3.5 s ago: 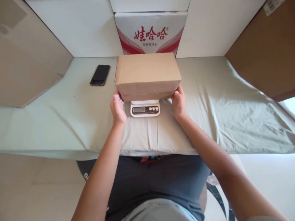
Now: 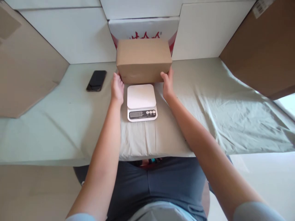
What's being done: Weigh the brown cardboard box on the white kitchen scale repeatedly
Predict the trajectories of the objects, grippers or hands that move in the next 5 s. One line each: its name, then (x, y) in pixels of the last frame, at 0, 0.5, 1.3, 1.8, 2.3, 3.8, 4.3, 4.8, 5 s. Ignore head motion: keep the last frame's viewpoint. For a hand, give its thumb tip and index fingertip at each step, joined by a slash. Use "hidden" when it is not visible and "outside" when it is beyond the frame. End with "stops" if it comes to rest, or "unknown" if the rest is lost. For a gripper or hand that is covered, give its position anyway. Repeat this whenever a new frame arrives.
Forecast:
small brown cardboard box: (144, 61) (145, 66) (144, 67) (141, 53) (141, 73) (142, 77) stops
left hand: (113, 66)/(125, 67) (117, 70)/(127, 72) (118, 72)/(126, 74) (107, 66)/(118, 64) (107, 96)/(117, 85) stops
right hand: (159, 68)/(161, 59) (159, 76)/(161, 70) (156, 75)/(157, 69) (159, 65)/(165, 49) (161, 97)/(166, 76) stops

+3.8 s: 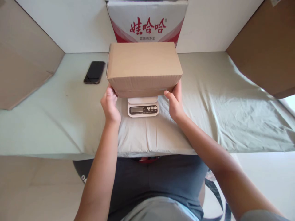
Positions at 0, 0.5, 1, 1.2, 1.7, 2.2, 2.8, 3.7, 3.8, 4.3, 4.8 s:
left hand: (107, 88)/(116, 80) (107, 89)/(117, 81) (108, 88)/(117, 80) (107, 89)/(117, 80) (110, 89)/(113, 79) (105, 88)/(109, 78) (106, 88)/(110, 77) (106, 87)/(111, 77) (107, 87)/(111, 77) (107, 87)/(116, 80) (106, 87)/(114, 79)
right hand: (164, 92)/(168, 71) (163, 92)/(168, 72) (163, 91)/(169, 71) (163, 91)/(169, 70) (165, 94)/(168, 79) (153, 107)/(164, 110) (150, 107)/(162, 110) (185, 86)/(177, 85) (184, 81)/(180, 73) (165, 89)/(162, 74) (162, 91)/(164, 75)

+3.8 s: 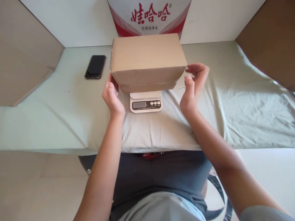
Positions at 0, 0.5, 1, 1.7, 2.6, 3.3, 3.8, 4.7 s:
left hand: (109, 82)/(112, 72) (109, 81)/(117, 74) (108, 82)/(116, 73) (109, 81)/(116, 74) (111, 81)/(117, 75) (111, 83)/(118, 76) (111, 82)/(117, 76) (108, 80)/(114, 75)
right hand: (191, 73)/(186, 64) (169, 82)/(166, 67) (167, 84)/(168, 67) (169, 82)/(167, 67) (170, 82)/(168, 63) (170, 81)/(170, 62) (169, 81)/(170, 64) (174, 81)/(174, 64)

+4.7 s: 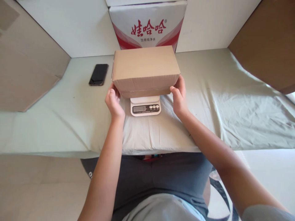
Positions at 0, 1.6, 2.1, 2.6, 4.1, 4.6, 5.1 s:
small brown cardboard box: (146, 72) (145, 48) (143, 61) stops
left hand: (111, 87)/(116, 82) (94, 55)/(117, 60) (111, 66)/(123, 65) (112, 70)/(121, 66) (114, 69)/(124, 67) (116, 70)/(125, 67) (119, 67)/(126, 68)

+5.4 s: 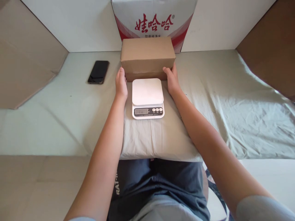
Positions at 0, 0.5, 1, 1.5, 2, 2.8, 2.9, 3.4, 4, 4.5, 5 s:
small brown cardboard box: (147, 58) (148, 59) (148, 55) (146, 45) (143, 51) (149, 74) stops
left hand: (119, 67)/(128, 67) (118, 68)/(128, 67) (119, 65)/(127, 65) (108, 60)/(120, 62) (101, 62)/(113, 69) (101, 84)/(111, 71) (104, 84)/(113, 71) (105, 83)/(117, 73) (105, 82)/(115, 72) stops
right hand: (162, 65)/(162, 58) (162, 64)/(162, 58) (165, 64)/(166, 53) (168, 60)/(168, 46) (165, 54)/(164, 44) (169, 91)/(171, 80) (169, 91)/(172, 80) (168, 92)/(172, 80) (168, 90)/(172, 78) (170, 90)/(172, 80) (170, 89)/(173, 77)

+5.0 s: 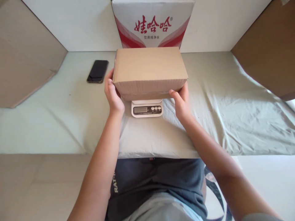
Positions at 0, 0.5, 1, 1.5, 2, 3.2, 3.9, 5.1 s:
left hand: (104, 81)/(114, 69) (96, 76)/(110, 69) (107, 79)/(117, 68) (128, 95)/(117, 63) (125, 91)/(128, 69) (124, 88)/(130, 73) (123, 88)/(128, 71) (109, 85)/(117, 66)
right hand: (168, 88)/(171, 76) (163, 107)/(168, 105) (156, 106)/(165, 97) (156, 105)/(164, 96) (167, 100)/(169, 88) (167, 104)/(169, 91) (167, 104)/(169, 92) (174, 106)/(181, 91)

